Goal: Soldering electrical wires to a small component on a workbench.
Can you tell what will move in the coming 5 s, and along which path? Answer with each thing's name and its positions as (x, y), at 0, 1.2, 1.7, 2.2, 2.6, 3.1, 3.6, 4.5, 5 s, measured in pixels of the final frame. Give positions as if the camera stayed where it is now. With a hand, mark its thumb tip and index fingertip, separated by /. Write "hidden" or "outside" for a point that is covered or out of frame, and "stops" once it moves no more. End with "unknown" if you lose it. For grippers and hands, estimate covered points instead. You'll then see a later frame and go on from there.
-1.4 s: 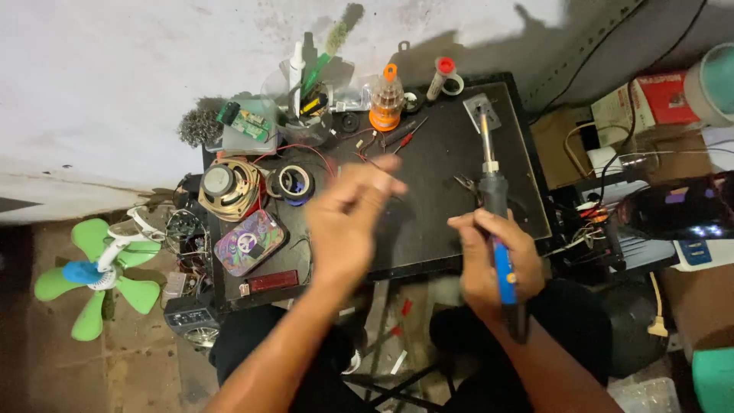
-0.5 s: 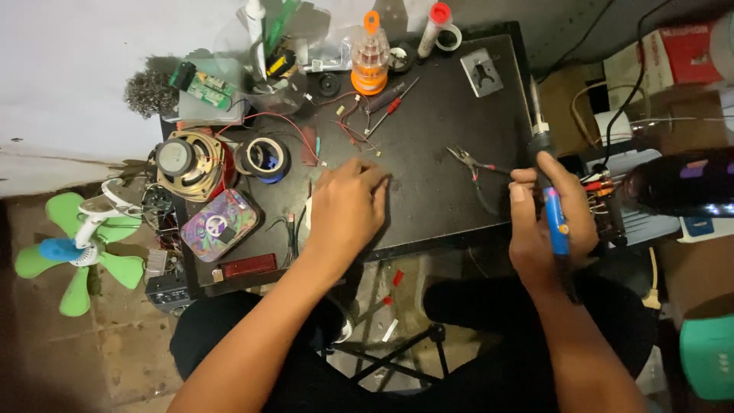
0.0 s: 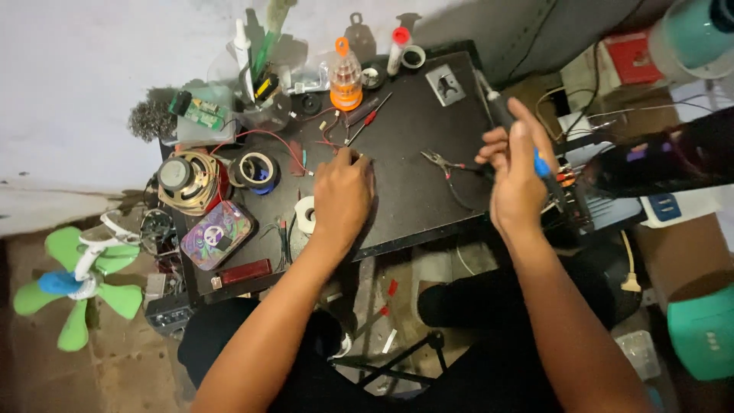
blue and black soldering iron: (516, 135) (470, 113) (461, 116) (461, 116) hidden hidden hidden hidden hidden
small component with red wire: (363, 169) (363, 169) (363, 169) (370, 174) (413, 119) (334, 27) (277, 39) (258, 54) (253, 62)
short black wire: hidden hidden (353, 154) (344, 143) (315, 130) (286, 29) (258, 73) (257, 87) (274, 95)
left hand: (363, 172)/(365, 168) (371, 184)/(373, 176) (349, 160)/(355, 151) (342, 150)/(346, 142) (310, 134)/(319, 130) (282, 41)/(277, 13) (257, 84)/(255, 79) (257, 95)/(258, 93) (273, 96)/(272, 85)
right hand: (520, 126)/(512, 104) (478, 107)/(460, 113) (428, 157)/(423, 146) (380, 179)/(381, 173) (427, 125)/(426, 110) (364, 65)/(370, 49) (322, 95)/(333, 73) (315, 100)/(325, 84) (311, 100)/(318, 86)

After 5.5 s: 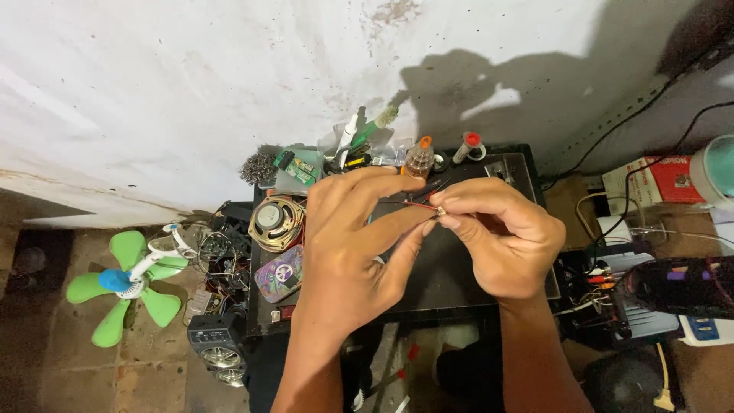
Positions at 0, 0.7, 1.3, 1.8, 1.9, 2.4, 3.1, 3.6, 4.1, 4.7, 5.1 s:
small black-handled pliers: (493, 253) (493, 253) (493, 253) (493, 253) (493, 253) (493, 253) (493, 253) (493, 253) (467, 252) (438, 250) (452, 259)
small component with red wire: (439, 211) (433, 212) (432, 213) (451, 205) (454, 203) (458, 201) (453, 211) (456, 219) (417, 210) (422, 233) (424, 248)
short black wire: (396, 203) (395, 200) (392, 198) (433, 224) (436, 226) (443, 232) (434, 232) (432, 232) (401, 216) hidden hidden
left hand: (428, 217)/(431, 216) (423, 217)/(426, 216) (420, 216)/(423, 221) (429, 223)/(430, 226) (434, 226)/(434, 229) (438, 233)/(439, 238) (433, 235)/(434, 241) (431, 234)/(435, 240) (400, 214)/(402, 220) (414, 241)/(410, 233) (415, 254)/(407, 253)
right hand: (441, 213)/(445, 206) (435, 216)/(438, 208) (438, 215)/(439, 207) (459, 208)/(454, 198) (462, 209)/(457, 197) (465, 209)/(462, 197) (458, 217)/(460, 208) (488, 207)/(483, 194) (490, 258)/(492, 258) (437, 279)/(448, 248) (444, 275)/(458, 256)

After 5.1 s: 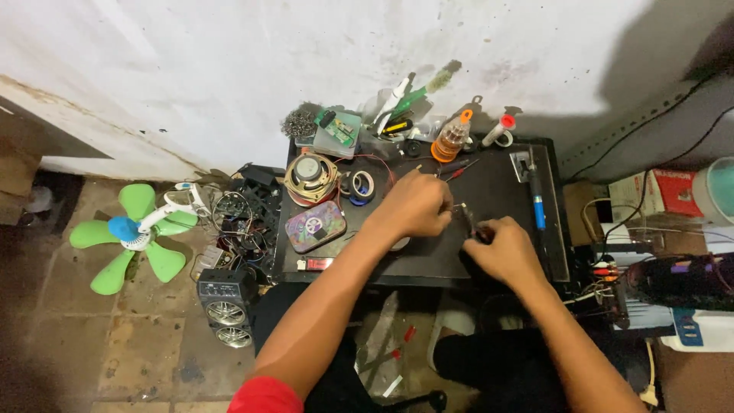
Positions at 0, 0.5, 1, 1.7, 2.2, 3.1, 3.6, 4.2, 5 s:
small component with red wire: (462, 205) (478, 202) (485, 201) (481, 210) (478, 209) (474, 211) stops
left hand: (449, 215)/(440, 215) (462, 212)/(460, 209) (469, 212)/(466, 211) (468, 221)/(463, 218) (463, 220)/(457, 217) (459, 223)/(454, 218) stops
right hand: (468, 243)/(480, 229) (511, 236)/(481, 224) (499, 237)/(475, 217) (489, 238)/(472, 221) (489, 239)/(474, 222) (485, 239)/(472, 222) stops

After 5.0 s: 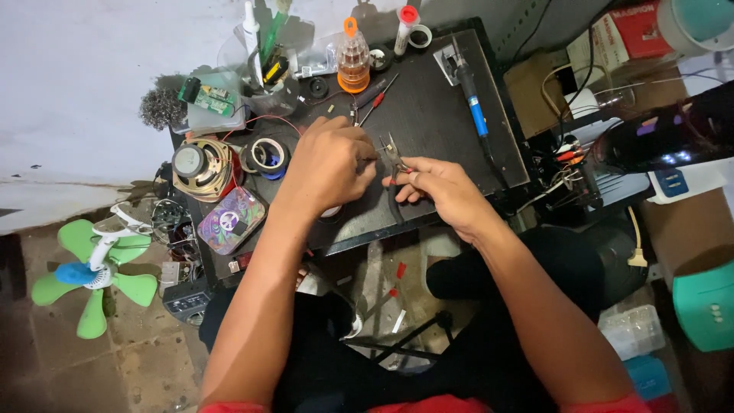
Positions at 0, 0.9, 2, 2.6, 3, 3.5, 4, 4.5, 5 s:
small black-handled pliers: (398, 169) (431, 143) (408, 184) stops
small component with red wire: (389, 148) (423, 117) (395, 162) stops
left hand: (374, 167)/(371, 161) (387, 201)/(382, 188) (390, 162)/(395, 120) (387, 168)/(393, 128) (392, 171)/(398, 130) (392, 162)/(394, 124) (391, 172)/(391, 119) (392, 165)/(397, 116) (393, 165)/(403, 118)
right hand: (411, 178)/(397, 159) (439, 153)/(428, 134) (423, 191)/(399, 174) (427, 191)/(401, 174) (428, 192)/(401, 179) (429, 191)/(403, 176) (428, 193)/(403, 180) stops

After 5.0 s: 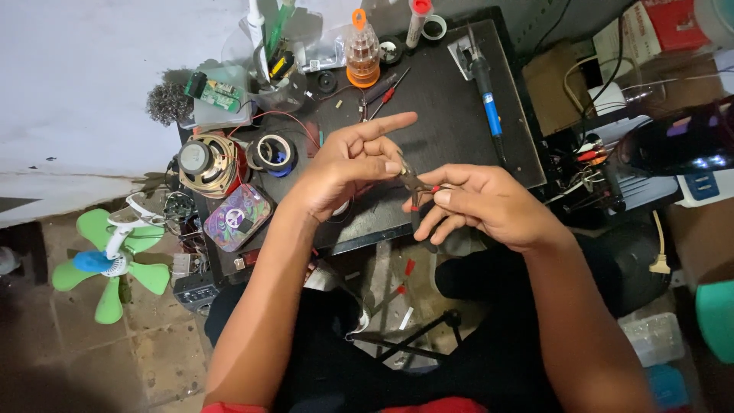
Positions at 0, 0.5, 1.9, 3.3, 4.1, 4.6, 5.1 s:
small black-handled pliers: (417, 189) (417, 192) (418, 188) (411, 162) (433, 161) stops
small component with red wire: (404, 170) (404, 172) (400, 168) (385, 144) (414, 144) hidden hidden
left hand: (399, 169)/(412, 118) (398, 178)/(409, 117) (392, 154)/(400, 119) (380, 130)/(384, 122) (401, 157)/(403, 144) (422, 143)/(418, 133) (427, 142)/(420, 134)
right hand: (440, 198)/(413, 185) (440, 201)/(413, 188) (441, 193)/(419, 179) (414, 200)/(430, 141) (420, 193)/(457, 161) (420, 206)/(459, 164) (422, 205)/(458, 163)

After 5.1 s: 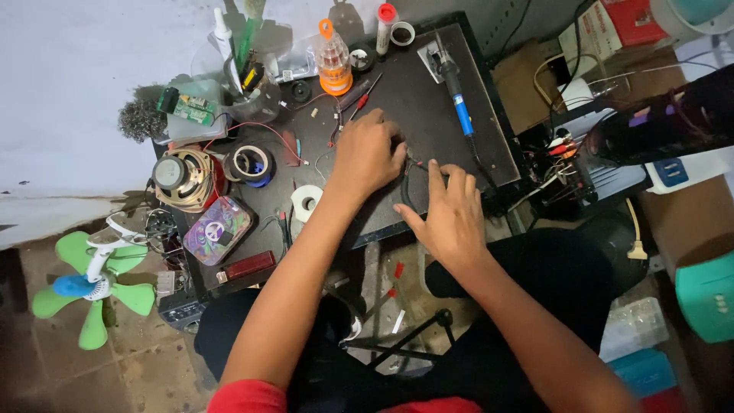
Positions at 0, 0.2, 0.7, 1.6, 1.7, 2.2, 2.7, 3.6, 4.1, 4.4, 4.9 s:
blue and black soldering iron: (456, 94) (456, 94) (456, 94) (453, 94) (454, 94) (489, 86) (488, 110) (523, 92) (521, 104) (537, 99) (536, 100)
left hand: (402, 145)/(395, 137) (402, 147)/(395, 142) (401, 147)/(395, 142) (362, 196)/(362, 195) (369, 189)/(362, 195) (392, 182)/(384, 181) (398, 181)/(394, 175) (399, 176)/(397, 178) (401, 181)/(386, 157) (404, 164)/(393, 143) (389, 149)/(393, 135)
right hand: (401, 207)/(433, 164) (401, 207)/(434, 165) (397, 206)/(432, 165) (440, 83)/(454, 88) (442, 81)/(454, 87) (479, 85)/(484, 79) (482, 105)/(486, 95) (507, 99)/(508, 72) (509, 95)/(506, 90) (523, 93)/(524, 88) (524, 96)/(524, 89)

